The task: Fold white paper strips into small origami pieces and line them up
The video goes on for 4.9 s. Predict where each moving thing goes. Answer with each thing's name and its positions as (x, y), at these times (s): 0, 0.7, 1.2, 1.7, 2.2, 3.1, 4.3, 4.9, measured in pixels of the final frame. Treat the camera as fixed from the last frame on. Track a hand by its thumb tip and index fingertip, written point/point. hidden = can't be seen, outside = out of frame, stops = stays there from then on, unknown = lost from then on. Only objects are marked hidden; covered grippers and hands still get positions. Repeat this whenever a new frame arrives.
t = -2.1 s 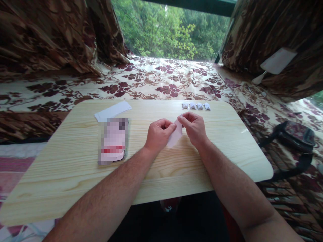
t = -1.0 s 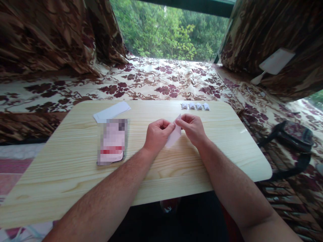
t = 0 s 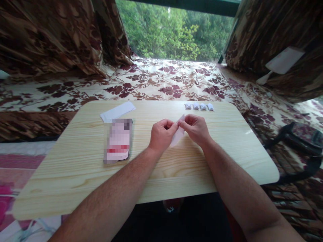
right hand: (177, 122)/(182, 126) (179, 121)/(182, 125) (179, 121)/(181, 125) (179, 120)/(181, 125) (184, 117)/(185, 120) (185, 117)/(185, 120) (182, 118)/(184, 123) (185, 114)/(187, 118)

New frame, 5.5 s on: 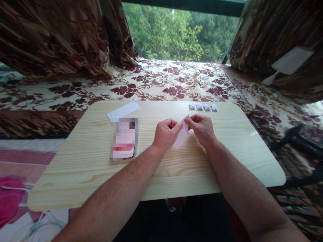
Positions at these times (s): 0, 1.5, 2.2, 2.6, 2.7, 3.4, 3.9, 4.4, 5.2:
partly folded white paper strip: (182, 134) (177, 127) (179, 125) (179, 127) (180, 128) (183, 132) stops
left hand: (183, 123)/(179, 129) (177, 118)/(174, 124) (181, 121)/(177, 124) (180, 121)/(178, 126) (182, 121)/(178, 127) (186, 126)/(181, 132) stops
right hand: (184, 119)/(186, 123) (180, 125)/(182, 128) (183, 123)/(185, 128) (183, 123)/(185, 128) (184, 121)/(187, 126) (188, 118)/(190, 122) (190, 117)/(191, 122) (191, 118)/(193, 122) (189, 116)/(190, 119)

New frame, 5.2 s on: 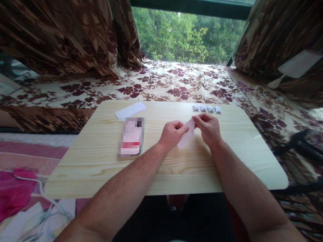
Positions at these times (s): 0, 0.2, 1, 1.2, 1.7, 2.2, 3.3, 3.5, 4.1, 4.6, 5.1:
partly folded white paper strip: (187, 134) (187, 132) (185, 130) (185, 129) (183, 127) (182, 125) (182, 125) (188, 122) (184, 126) (182, 128) (183, 124)
left hand: (190, 127)/(185, 132) (189, 127)/(184, 131) (187, 124)/(182, 130) (187, 123)/(182, 129) (184, 122)/(181, 127) (183, 121)/(179, 126) (177, 117)/(171, 117) (183, 121)/(178, 119) (185, 120)/(183, 124) (184, 119)/(183, 123) (182, 117)/(182, 122)
right hand: (193, 117)/(194, 120) (192, 119)/(194, 123) (190, 120)/(191, 123) (189, 120)/(191, 126) (188, 122)/(189, 126) (186, 123)/(190, 127) (185, 125)/(189, 127) (193, 117)/(195, 120) (190, 123)/(186, 118) (191, 130)/(182, 121) (190, 119)/(187, 120)

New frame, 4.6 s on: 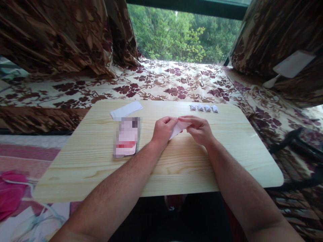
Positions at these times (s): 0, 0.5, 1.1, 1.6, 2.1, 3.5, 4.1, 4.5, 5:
left hand: (181, 118)/(179, 123) (179, 117)/(178, 121) (181, 120)/(176, 117) stops
right hand: (188, 129)/(179, 120) (187, 118)/(184, 119) (186, 118)/(186, 120) (186, 118)/(188, 120) (188, 117)/(189, 119) (189, 117)/(189, 122) (186, 119)/(188, 124) stops

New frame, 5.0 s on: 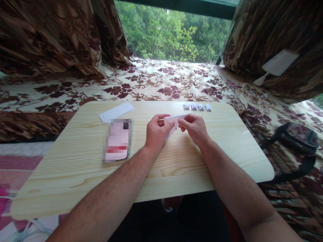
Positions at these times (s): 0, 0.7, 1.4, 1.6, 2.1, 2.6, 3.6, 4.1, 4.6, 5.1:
left hand: (175, 121)/(170, 116) (173, 121)/(168, 117) (176, 121)/(175, 123) stops

